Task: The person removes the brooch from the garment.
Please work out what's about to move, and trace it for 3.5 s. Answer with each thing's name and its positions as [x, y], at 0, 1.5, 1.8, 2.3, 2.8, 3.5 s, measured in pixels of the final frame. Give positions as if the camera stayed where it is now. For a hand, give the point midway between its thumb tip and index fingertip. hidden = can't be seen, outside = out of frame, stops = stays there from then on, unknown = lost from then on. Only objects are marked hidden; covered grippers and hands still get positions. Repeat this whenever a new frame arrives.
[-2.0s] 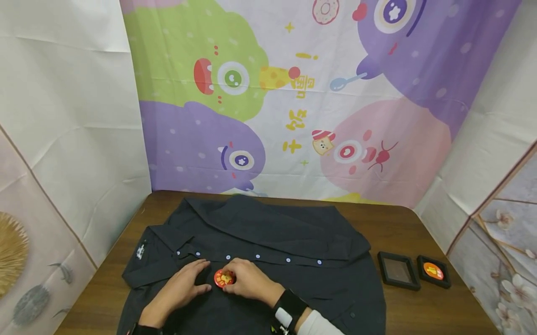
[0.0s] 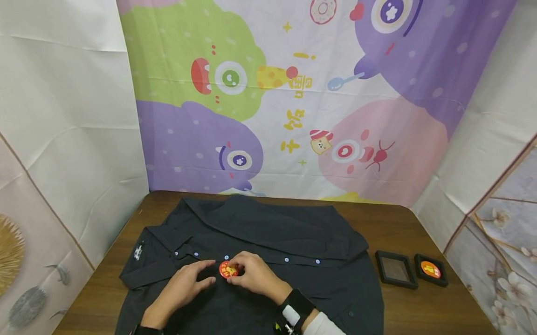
left hand: [217, 266] [224, 261] [226, 261] [230, 259] stops

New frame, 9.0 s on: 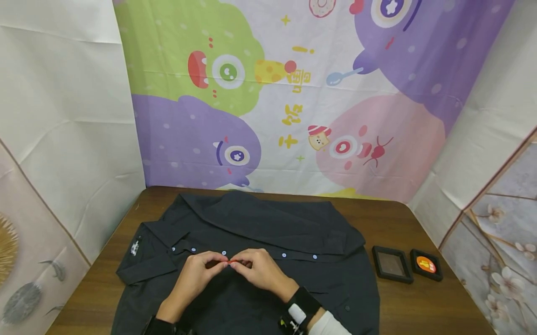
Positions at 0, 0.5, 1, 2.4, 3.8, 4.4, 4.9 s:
round red and yellow brooch: [232, 263] [234, 263] [235, 264] [240, 262] [246, 251] [251, 248] [254, 247]
right hand: [230, 259] [230, 261] [231, 260] [234, 259] [240, 250] [245, 247] [247, 246]

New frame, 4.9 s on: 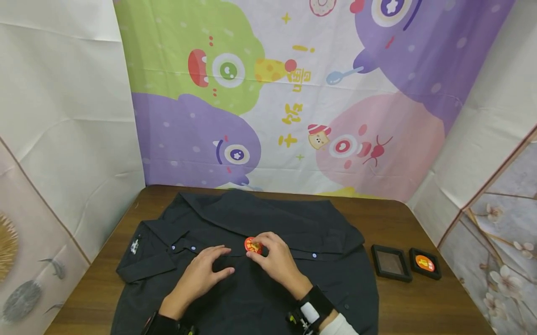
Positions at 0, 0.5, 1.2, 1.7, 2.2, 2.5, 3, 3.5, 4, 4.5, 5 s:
round red and yellow brooch: [253, 246] [256, 245] [260, 245] [264, 245] [266, 247] [268, 247] [272, 247] [275, 248] [282, 247] [286, 244] [294, 242]
left hand: [232, 255] [233, 256] [232, 257] [231, 259] [230, 261] [229, 261] [228, 263] [228, 266] stops
right hand: [247, 244] [250, 244] [254, 244] [257, 244] [260, 245] [262, 245] [265, 246] [268, 246] [274, 245] [278, 243] [285, 241]

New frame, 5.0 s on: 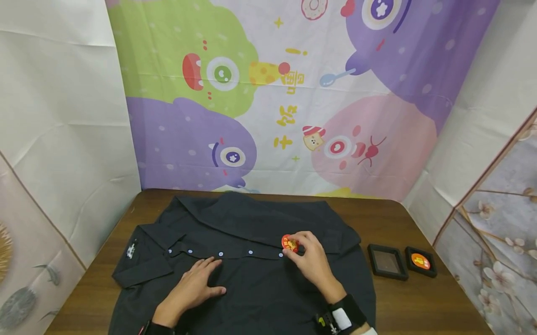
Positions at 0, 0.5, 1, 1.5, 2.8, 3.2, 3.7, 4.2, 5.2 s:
round red and yellow brooch: [290, 243] [298, 244] [303, 243] [308, 244] [321, 245] [328, 242] [335, 243] [343, 242] [363, 240]
right hand: [282, 242] [290, 242] [295, 242] [299, 242] [313, 243] [319, 240] [325, 240] [333, 239] [352, 237]

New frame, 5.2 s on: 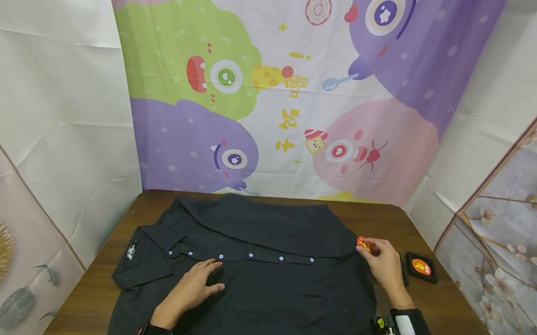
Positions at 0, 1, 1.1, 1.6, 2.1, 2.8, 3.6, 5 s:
round red and yellow brooch: [364, 244] [377, 251] [378, 252] [383, 256] [384, 261] [383, 265] [384, 266] hidden
right hand: [353, 240] [365, 246] [367, 247] [372, 252] [373, 258] [375, 264] [375, 265] unknown

